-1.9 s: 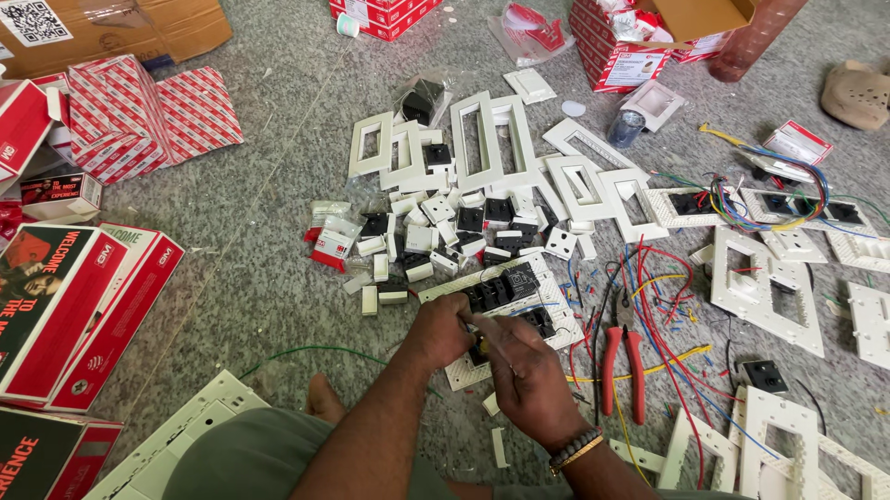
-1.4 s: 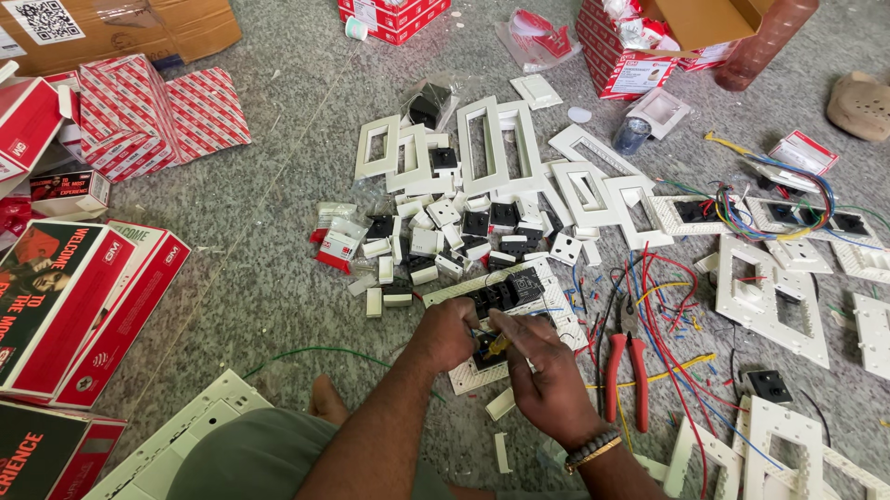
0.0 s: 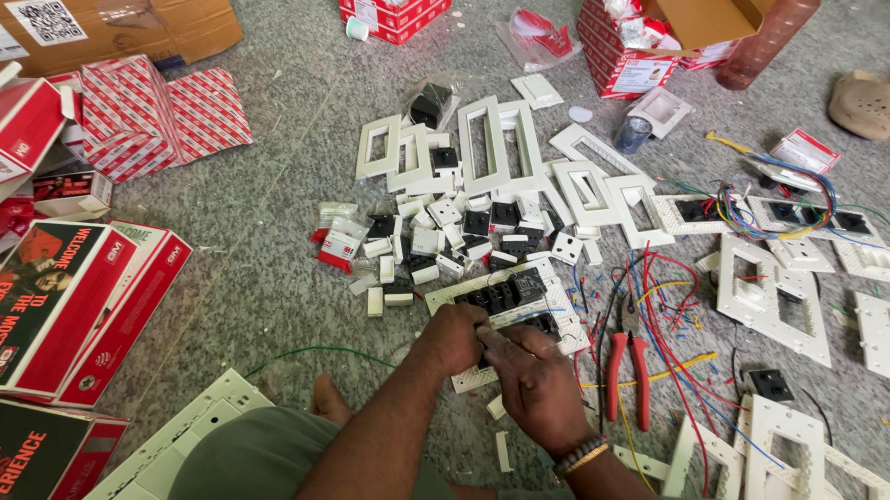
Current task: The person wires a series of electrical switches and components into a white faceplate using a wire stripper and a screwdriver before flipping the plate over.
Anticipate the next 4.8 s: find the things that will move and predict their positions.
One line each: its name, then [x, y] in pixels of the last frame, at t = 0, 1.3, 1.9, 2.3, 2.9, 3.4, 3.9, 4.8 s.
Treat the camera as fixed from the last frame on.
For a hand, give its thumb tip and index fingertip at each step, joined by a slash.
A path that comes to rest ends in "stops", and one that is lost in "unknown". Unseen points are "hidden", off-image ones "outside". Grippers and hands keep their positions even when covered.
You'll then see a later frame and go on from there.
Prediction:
white faceplate fitted with switches and blue wires: [506, 322] [508, 321] [513, 326] [522, 333] [524, 332] [524, 312] [566, 258] [566, 253]
left hand: [477, 348]/[482, 333] [483, 351]/[482, 334] [488, 347]/[480, 339] [492, 349]/[483, 340] [476, 337]/[446, 309] [489, 305]/[466, 288] [511, 265]/[508, 219] [527, 266]/[507, 211]
right hand: [494, 354]/[487, 323] [492, 356]/[493, 332] [493, 360]/[486, 338] [491, 358]/[497, 346] [641, 350]/[654, 344] [588, 332]/[586, 325] [637, 297]/[645, 256] [631, 296]/[645, 250]

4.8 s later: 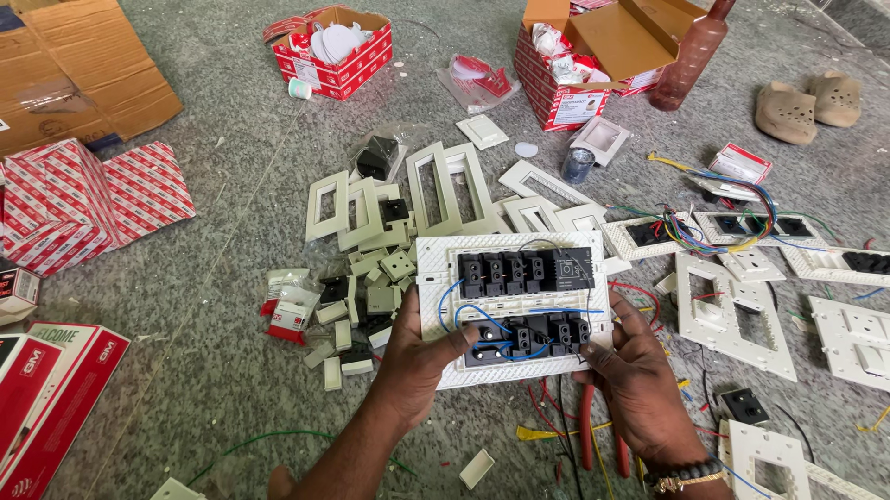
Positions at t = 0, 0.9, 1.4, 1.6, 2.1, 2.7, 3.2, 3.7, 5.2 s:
white faceplate fitted with switches and blue wires: [515, 308] [509, 304] [524, 302] [532, 294] [497, 297] [519, 319] [522, 323] [566, 370] [565, 335]
left hand: [473, 331]/[450, 271] [466, 336]/[443, 280] [472, 330]/[440, 282] [519, 348]/[492, 303] [446, 332]/[474, 308] [501, 342]/[475, 307] [488, 325]/[475, 318] [505, 347]/[512, 382] [466, 309]/[492, 327]
right hand: [586, 345]/[595, 293] [547, 377]/[588, 277] [574, 349]/[591, 305] [557, 348]/[578, 306] [604, 340]/[606, 317] [547, 352]/[585, 328] [534, 348]/[590, 353] [511, 357]/[549, 303] [668, 356]/[662, 333]

